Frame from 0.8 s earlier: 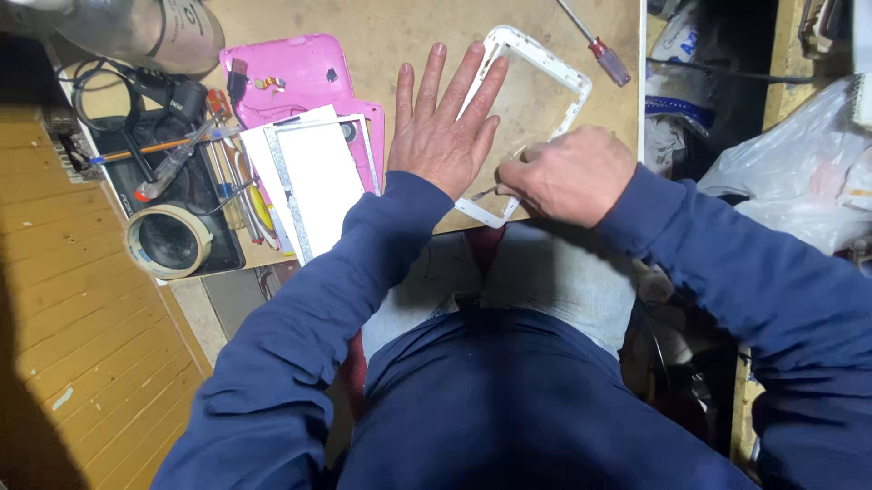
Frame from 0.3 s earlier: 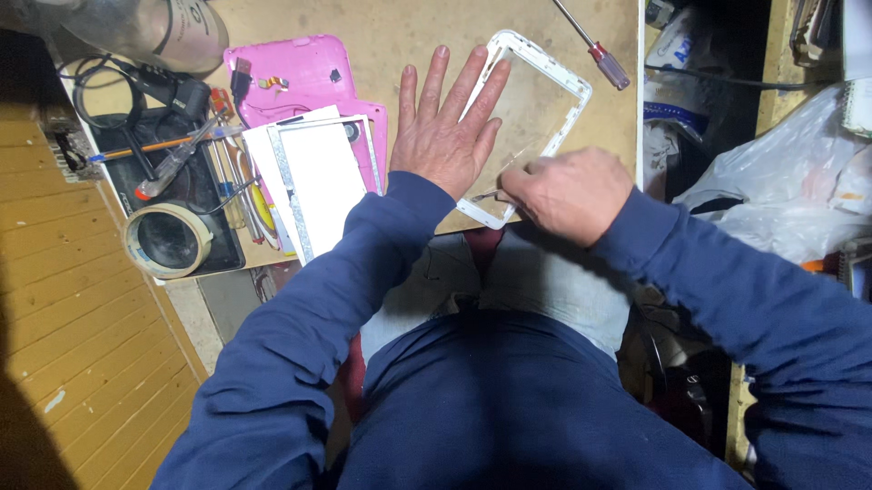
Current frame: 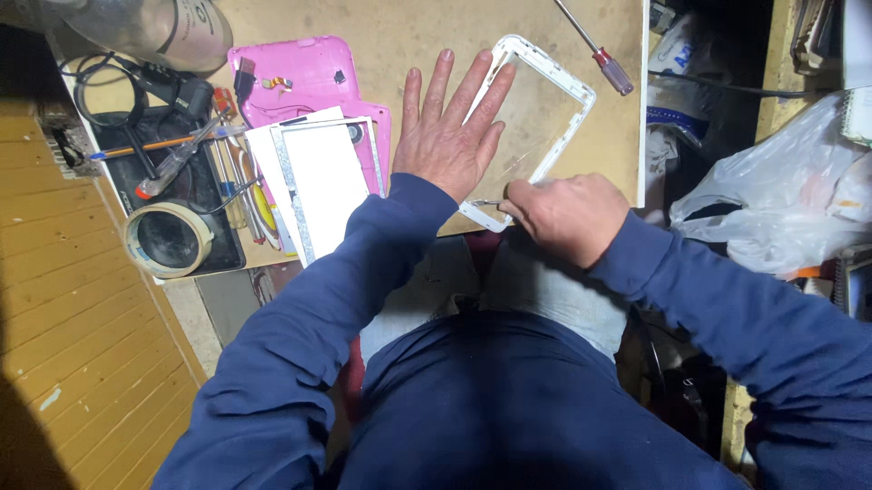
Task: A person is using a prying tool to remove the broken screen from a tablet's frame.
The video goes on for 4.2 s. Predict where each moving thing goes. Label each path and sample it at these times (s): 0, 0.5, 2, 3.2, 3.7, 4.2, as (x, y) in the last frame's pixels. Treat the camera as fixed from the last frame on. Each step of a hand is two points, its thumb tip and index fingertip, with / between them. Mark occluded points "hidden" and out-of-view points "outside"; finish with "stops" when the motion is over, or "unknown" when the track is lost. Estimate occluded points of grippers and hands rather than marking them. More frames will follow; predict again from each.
thin metal prying tool: (496, 203) (494, 201) (483, 186) (489, 196) (488, 192) (480, 188)
left hand: (500, 124)/(508, 70) (498, 126)/(506, 70) (498, 130)/(504, 71) (449, 204)/(461, 144) (450, 208)/(461, 143) (451, 207)/(470, 148)
right hand: (503, 205)/(531, 199) (494, 203)/(529, 197) (478, 194)/(504, 188) (510, 204)/(520, 197) (505, 197)/(514, 189) (489, 179)/(512, 174)

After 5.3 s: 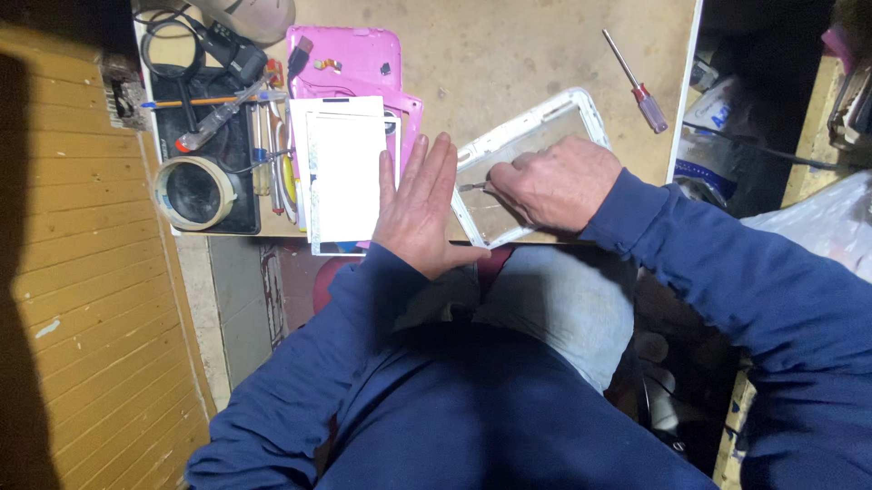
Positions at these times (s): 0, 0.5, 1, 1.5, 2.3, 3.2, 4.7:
thin metal prying tool: (482, 186) (487, 204) (481, 207) (478, 203) (474, 201) (499, 207) (479, 192)
right hand: (497, 194)/(511, 187) (506, 205)/(516, 204) (492, 203)/(510, 212) (499, 212)/(509, 212) (483, 201)/(502, 210) (513, 222)/(530, 216) (515, 196)/(516, 186)

